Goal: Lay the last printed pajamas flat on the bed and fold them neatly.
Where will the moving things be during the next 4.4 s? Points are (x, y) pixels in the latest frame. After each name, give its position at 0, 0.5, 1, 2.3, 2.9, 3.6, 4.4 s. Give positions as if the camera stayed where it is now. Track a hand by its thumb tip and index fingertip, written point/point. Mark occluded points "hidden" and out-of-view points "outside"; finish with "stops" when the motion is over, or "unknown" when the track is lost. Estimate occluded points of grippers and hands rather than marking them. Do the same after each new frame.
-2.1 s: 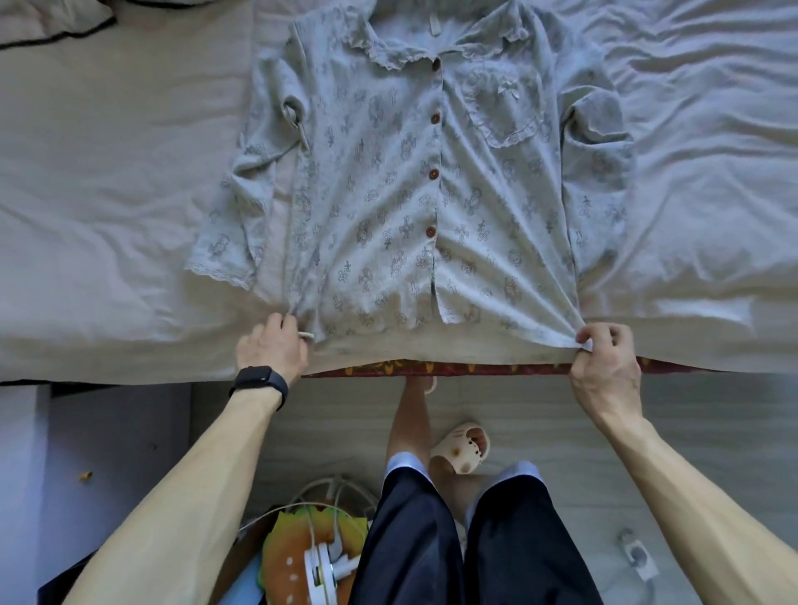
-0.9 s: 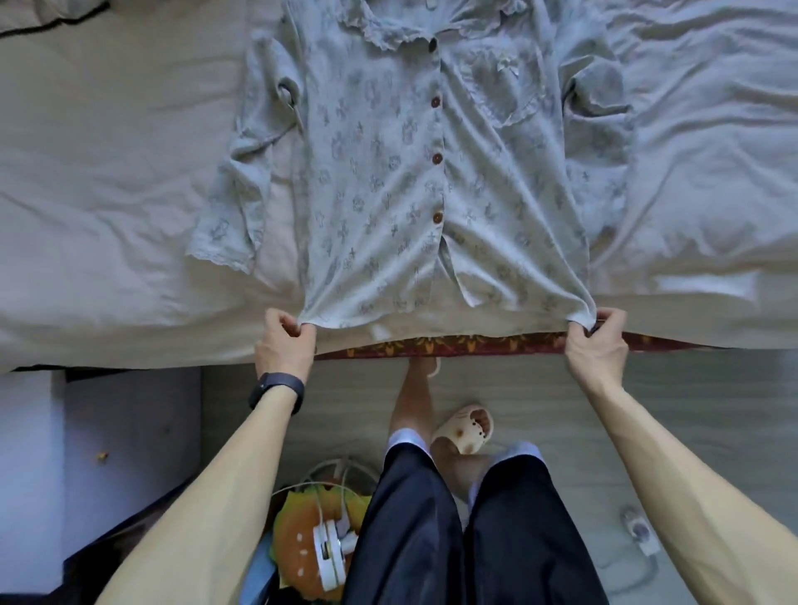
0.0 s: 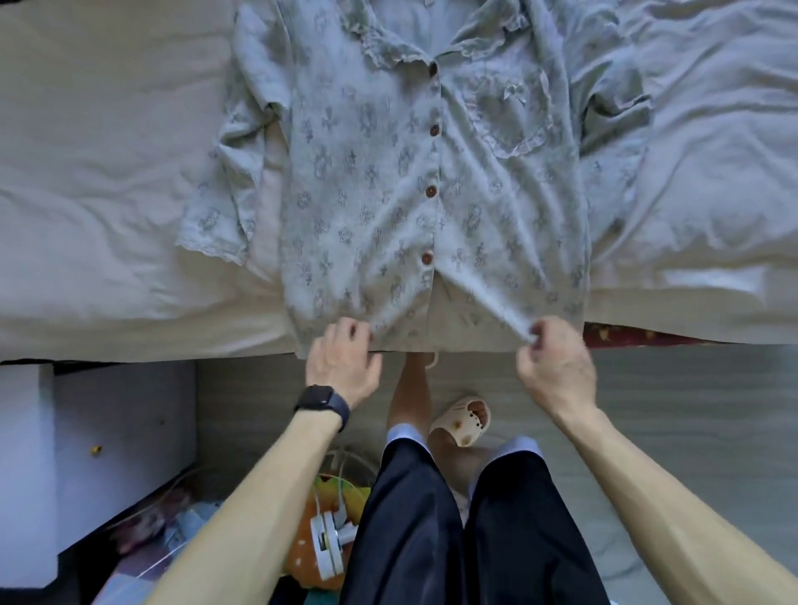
pale printed pajama shirt: (433, 181) (432, 180) (435, 194) (523, 113) (671, 29) (773, 66) (786, 64)
left hand: (378, 356)/(365, 340) (410, 330)/(406, 327) (404, 326)/(403, 299) (627, 90)/(620, 75) outside/(797, 65) outside outside
right hand: (527, 349)/(533, 337) (477, 326)/(482, 321) (523, 316)/(536, 303) outside outside outside outside

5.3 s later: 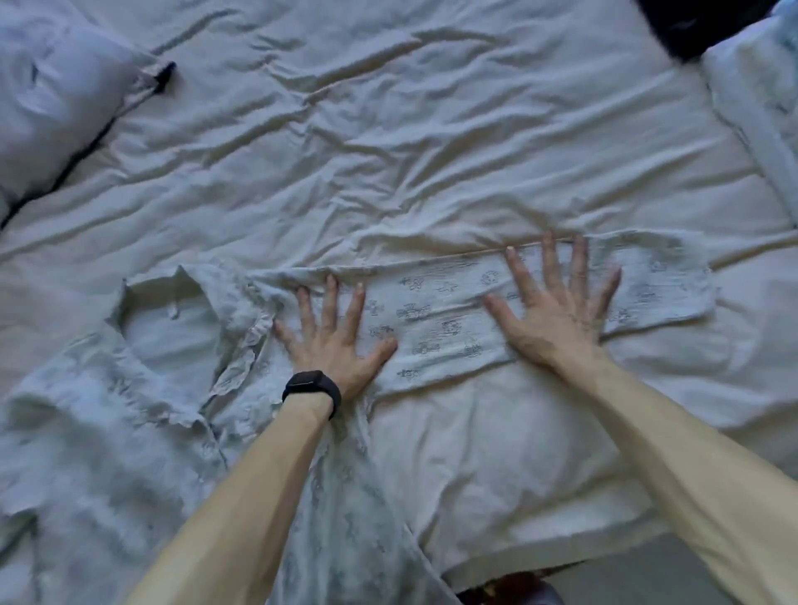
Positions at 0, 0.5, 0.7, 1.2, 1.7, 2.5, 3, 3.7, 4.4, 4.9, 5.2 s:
pale printed pajama shirt: (218, 480) (147, 539) (122, 548) (36, 581) outside outside outside (31, 571) (159, 554) (184, 570) (247, 485)
left hand: (392, 338)/(360, 286) (72, 532)/(36, 513) (33, 563)/outside outside outside outside outside (80, 471)/(74, 424) (186, 544)/(176, 486) (363, 451)/(361, 387) (494, 339)/(487, 292)
right hand: (491, 295)/(516, 249) (138, 473)/(146, 415) (5, 504)/(18, 443) (27, 518)/outside outside outside outside (102, 480)/(121, 431) (331, 525)/(358, 465) (514, 440)/(544, 390) (685, 291)/(681, 306)

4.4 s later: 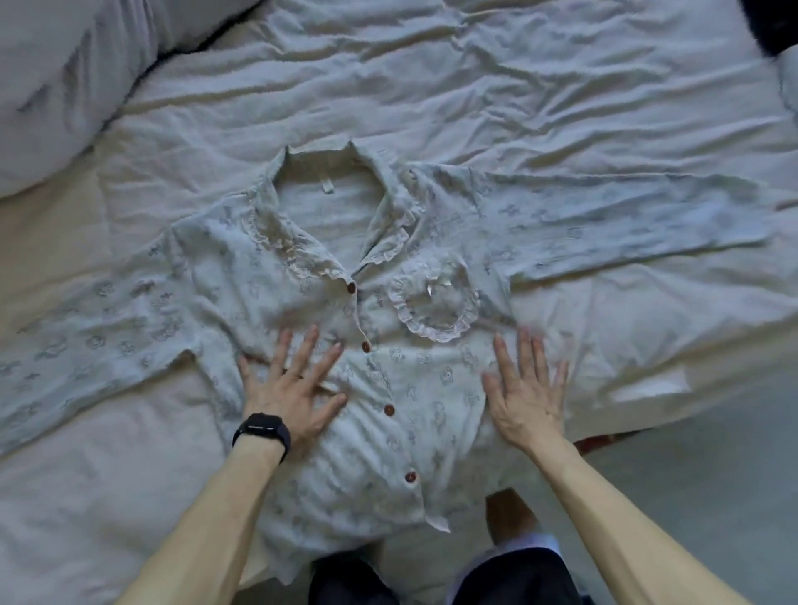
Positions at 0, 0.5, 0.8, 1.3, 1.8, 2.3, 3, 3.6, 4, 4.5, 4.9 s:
pale printed pajama shirt: (374, 368) (421, 369) (492, 299) (574, 265) (421, 345) (374, 375) (354, 341) (384, 321) (370, 351) (377, 354) (349, 364)
left hand: (345, 389)/(335, 339) (546, 302)/(548, 253) (628, 241)/(624, 205) (742, 145)/(707, 162) (467, 243)/(470, 243) (260, 486)/(218, 473) (443, 174)/(429, 186) (456, 192)/(441, 165) (434, 330)/(417, 284) (342, 428)/(299, 389) (303, 441)/(281, 402)
right hand: (490, 372)/(501, 334) (656, 306)/(667, 279) (768, 220)/(759, 233) (754, 177)/(748, 175) (556, 341)/(539, 323) (460, 431)/(459, 383) (483, 286)/(482, 294) (494, 273)/(505, 306) (422, 247)/(423, 210) (369, 333)/(373, 283) (361, 335)/(361, 287)

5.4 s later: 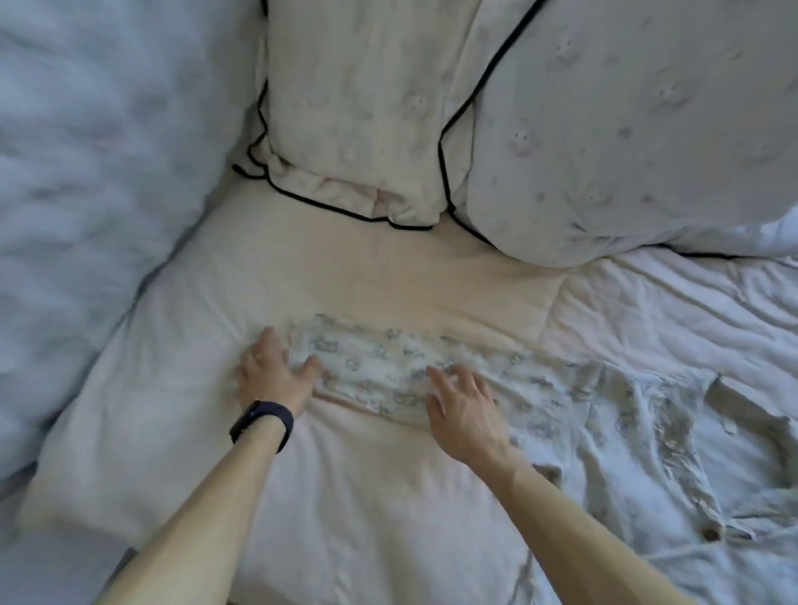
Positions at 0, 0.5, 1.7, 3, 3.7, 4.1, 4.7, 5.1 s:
pale printed pajama shirt: (661, 549) (696, 563) outside (706, 592) (704, 603) outside outside outside
left hand: (313, 356)/(270, 333) (401, 341)/(373, 340) (589, 528)/(584, 477) (599, 487)/(582, 442) (670, 564)/(681, 510) outside/(606, 545) outside outside
right hand: (429, 395)/(429, 367) (431, 356)/(432, 355) outside (683, 412)/(683, 403) outside outside outside outside

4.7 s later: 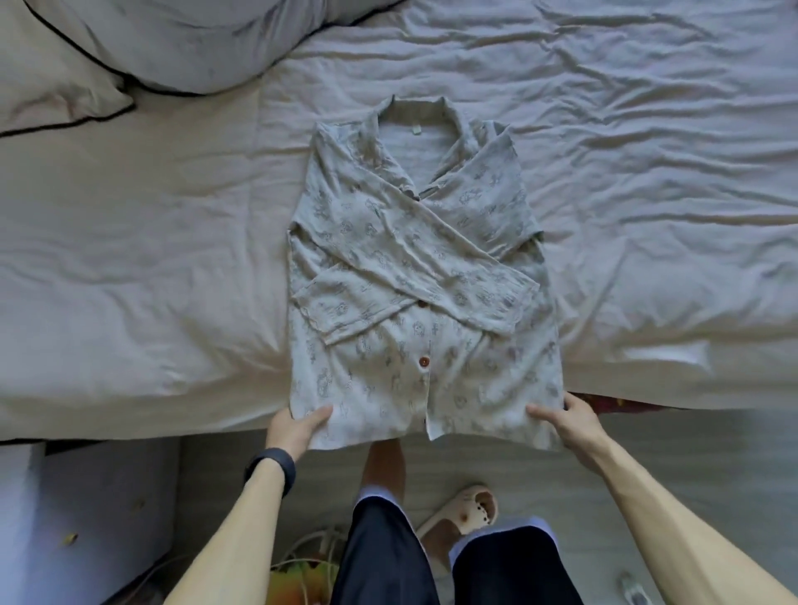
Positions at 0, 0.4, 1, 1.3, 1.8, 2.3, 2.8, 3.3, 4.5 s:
pale printed pajama shirt: (421, 281) (430, 303) (443, 394) (432, 366) (414, 221) (419, 229) (420, 224) (423, 232) (416, 219)
left hand: (331, 410)/(318, 406) (275, 434)/(273, 441) (242, 563)/(237, 553) (219, 460)/(227, 455) (273, 148)/(274, 155) (343, 165)/(333, 153) (330, 145)/(322, 153) (393, 159)/(386, 158) (394, 169)/(389, 153)
right hand: (526, 412)/(530, 404) (605, 423)/(601, 428) (668, 513)/(653, 522) (687, 437)/(679, 431) (553, 147)/(556, 144) (495, 156)/(509, 145) (485, 137)/(495, 149) (439, 153)/(444, 156) (423, 148)/(436, 136)

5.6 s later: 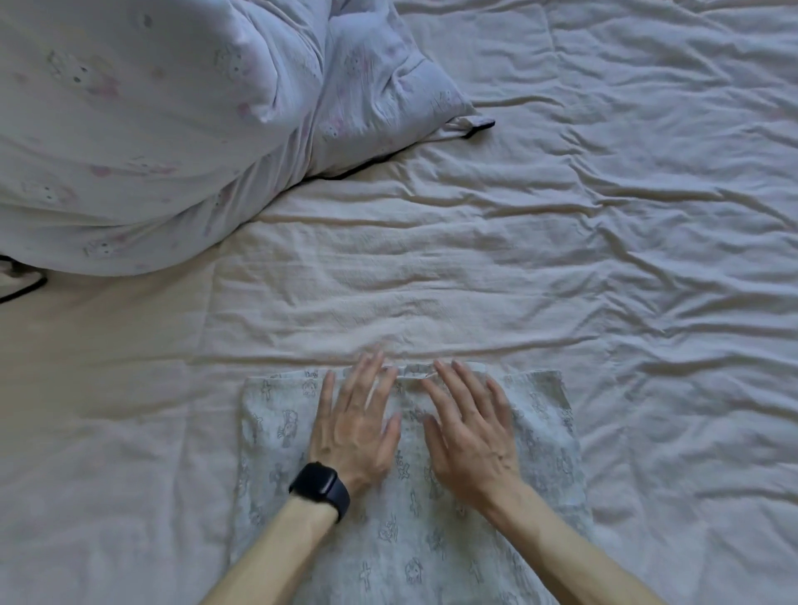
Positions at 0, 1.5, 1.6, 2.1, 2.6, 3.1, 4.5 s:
pale printed pajama shirt: (411, 499) (417, 514) (420, 516) (467, 540) (502, 583) (446, 543) (290, 519)
left hand: (397, 416)/(390, 366) (557, 571)/(527, 500) outside/(575, 560) outside/(604, 594) outside/(579, 595) outside outside/(247, 539)
right hand: (430, 413)/(429, 378) (594, 394)/(597, 383) (623, 446)/(622, 409) (654, 544)/(640, 483) (634, 477)/(615, 495) (561, 450)/(557, 434) (323, 589)/(364, 526)

